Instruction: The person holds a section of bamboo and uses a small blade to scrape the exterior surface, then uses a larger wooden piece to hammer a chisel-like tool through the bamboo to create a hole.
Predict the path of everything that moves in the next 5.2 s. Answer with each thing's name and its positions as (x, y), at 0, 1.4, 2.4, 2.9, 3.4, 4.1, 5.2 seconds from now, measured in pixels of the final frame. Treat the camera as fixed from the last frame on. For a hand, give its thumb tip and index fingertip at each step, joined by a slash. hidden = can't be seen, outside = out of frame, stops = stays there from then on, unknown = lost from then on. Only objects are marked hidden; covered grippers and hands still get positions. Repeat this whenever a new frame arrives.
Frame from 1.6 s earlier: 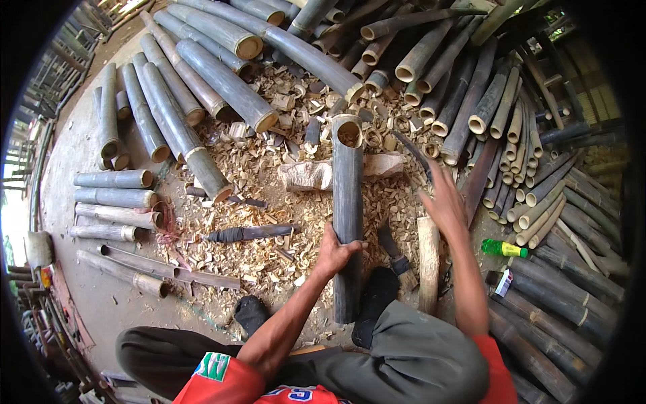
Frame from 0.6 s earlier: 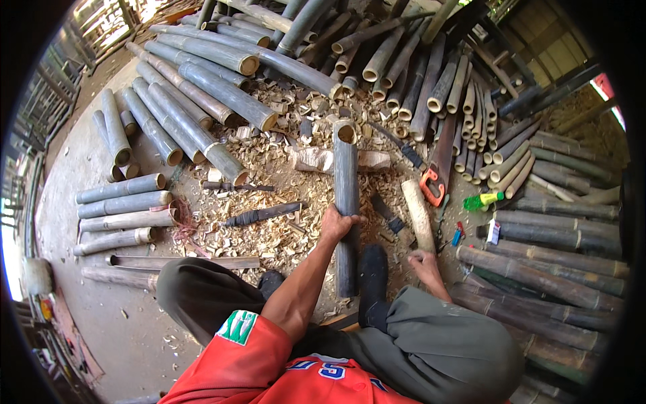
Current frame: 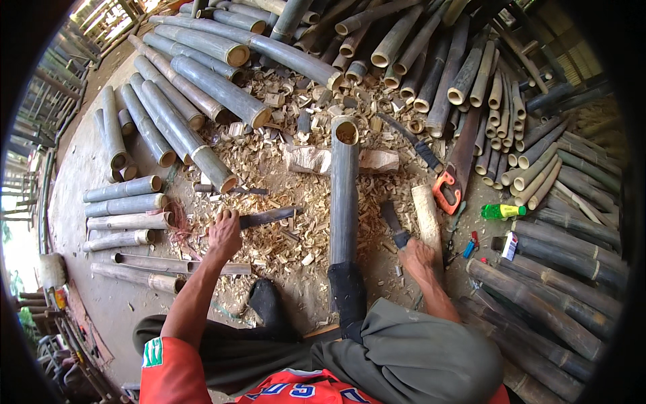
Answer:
black-handled carving knife: hidden (396, 226) (382, 221) (378, 229) (376, 238) (370, 236) (376, 230)
long chisel with black wrapped handle: (257, 219) (159, 216) stops
pale weathered bamboo section: (118, 239) (117, 242) (88, 171) (125, 134) stops
smooth beige bamboo section: (129, 221) (129, 221) (129, 221) (129, 221) (122, 227) (108, 186) (141, 114)
left hand: (232, 232)/(234, 218) (148, 230)/(154, 242) (191, 176)/(185, 174) (231, 155)/(224, 160) (156, 215)/(154, 223) (195, 186)/(176, 194) (161, 270)/(160, 289)
right hand: (400, 251)/(410, 245) (388, 254)/(392, 249) (376, 248)/(391, 235) (375, 251)/(385, 242) (373, 258)/(383, 245) (368, 256)/(378, 244) (373, 255)/(383, 243)

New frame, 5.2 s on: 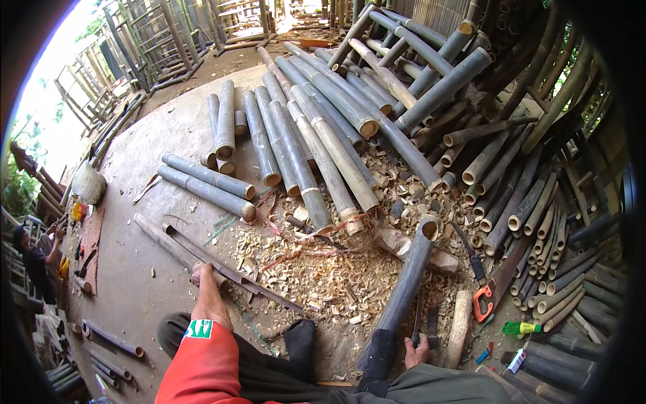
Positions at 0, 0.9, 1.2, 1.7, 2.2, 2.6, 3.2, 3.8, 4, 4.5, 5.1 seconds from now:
pale weathered bamboo section: (326, 167) (326, 167) (326, 167) (326, 167) (326, 167) (326, 167) (326, 167) (326, 167) (326, 167) (334, 160) (322, 154)
cream bamboo section with ringed node: (177, 250) (342, 159) (349, 135) (357, 135) stops
tangled red plastic string: (288, 240) (288, 240) (288, 240) (288, 240) (341, 245) (352, 231) (230, 277) (234, 273) stops
left hand: (208, 265)/(196, 278) (364, 210)/(354, 207) (369, 164)/(338, 159) (310, 257)/(287, 240) (337, 257)/(332, 262) (303, 224)/(299, 221) (220, 293)/(219, 283) (327, 240)/(317, 200) (319, 217)/(300, 190) (342, 228)/(334, 207) (345, 209)/(335, 218)

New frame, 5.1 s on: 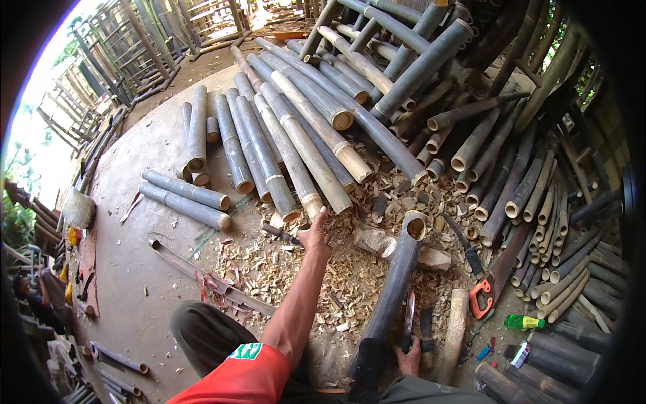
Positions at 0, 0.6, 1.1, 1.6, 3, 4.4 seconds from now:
smooth beige bamboo section: (307, 148) (301, 152) (305, 148) (305, 148) (303, 145) (342, 234)
left hand: (324, 209)/(315, 218) (294, 216)/(317, 214) (368, 168)/(339, 160) (361, 161)/(348, 165) (345, 206)/(333, 165) (350, 242)/(344, 234)

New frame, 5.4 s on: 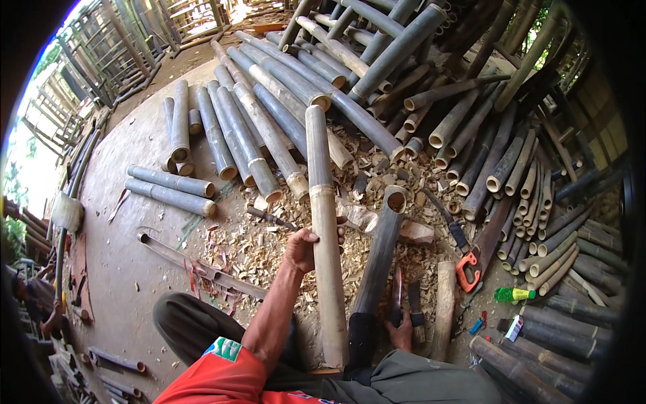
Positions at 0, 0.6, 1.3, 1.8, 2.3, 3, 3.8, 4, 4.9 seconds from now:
pale weathered bamboo section: (271, 140) (271, 140) (271, 140) (271, 140) (269, 137) (274, 147) (276, 128) (285, 171) (314, 211)
smooth beige bamboo section: (325, 232) (328, 207) (335, 116) (353, 86) stops
left hand: (317, 237)/(340, 219) (340, 233)/(329, 209) (339, 108)/(313, 98) (345, 201)/(344, 198) (303, 189)/(293, 195) (304, 193)/(304, 193) (293, 202)/(311, 178) (288, 158)/(294, 160) (320, 220)/(321, 214)

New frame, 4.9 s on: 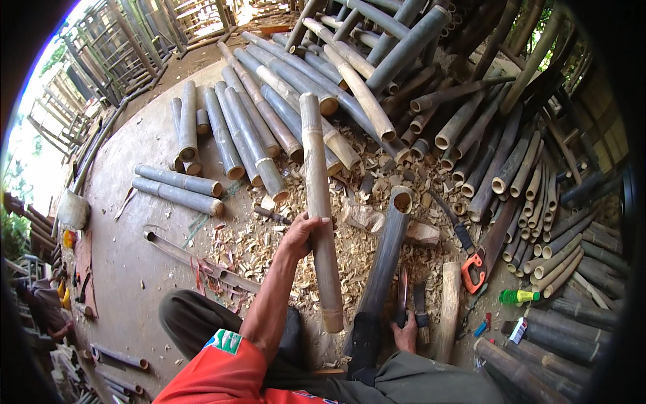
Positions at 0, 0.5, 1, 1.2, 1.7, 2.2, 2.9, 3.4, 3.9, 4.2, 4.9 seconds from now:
dark bamboo section with a cut hole: (384, 265) (384, 265) (384, 265) (384, 265) (384, 265) (384, 265) (384, 265) (384, 265) (384, 265) (382, 267) (388, 252)
pale weathered bamboo section: (320, 210) (327, 221) (334, 215) (339, 212) (339, 215) (339, 220) (336, 216) (342, 214) (330, 231) (323, 228) (320, 217)
left hand: (326, 219)/(327, 214) (331, 219)/(331, 212) (338, 232)/(337, 221) (342, 235)/(342, 223) (338, 231)/(339, 215) (340, 234)/(340, 219) (346, 242)/(338, 221) (345, 241)/(337, 216) (337, 234)/(329, 221) (333, 227)/(325, 216) (332, 223)/(320, 208)
right hand: (392, 324)/(404, 312) (393, 325)/(404, 314) (392, 324)/(404, 312) (391, 324)/(404, 313) (393, 325)/(404, 313) (392, 324)/(404, 313) (392, 324)/(403, 314) (392, 324)/(404, 313) (392, 323)/(407, 312) (374, 297)/(395, 290) (375, 273)/(393, 268)

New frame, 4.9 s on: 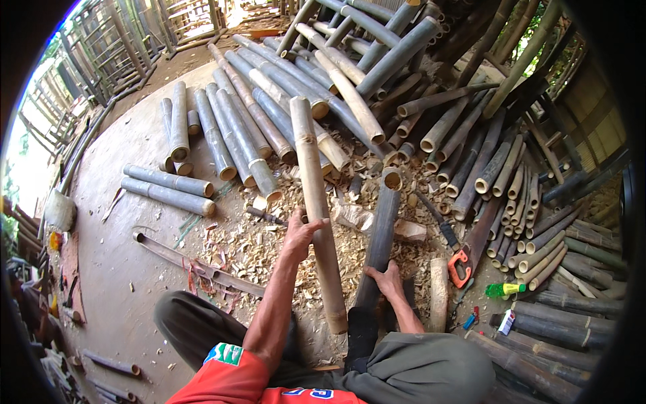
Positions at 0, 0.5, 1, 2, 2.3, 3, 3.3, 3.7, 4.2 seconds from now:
pale weathered bamboo section: (317, 212) (313, 224) (291, 223) (292, 202) (319, 212) (324, 220) (321, 203) (327, 202) (333, 228)
left hand: (323, 221)/(311, 208) (325, 224)/(313, 214) (297, 181)/(281, 160) (288, 187)/(284, 191) (314, 194)/(315, 196) (318, 203)/(321, 195) (322, 209)/(323, 195) (339, 219)/(329, 201) (342, 231)/(335, 216)
right hand: (364, 269)/(381, 265) (364, 271)/(384, 266) (364, 269)/(382, 264) (400, 304)/(410, 303) (401, 314)/(414, 307) (385, 327)/(396, 317) (389, 321)/(401, 312) (388, 317)/(398, 308) (388, 318)/(396, 309)

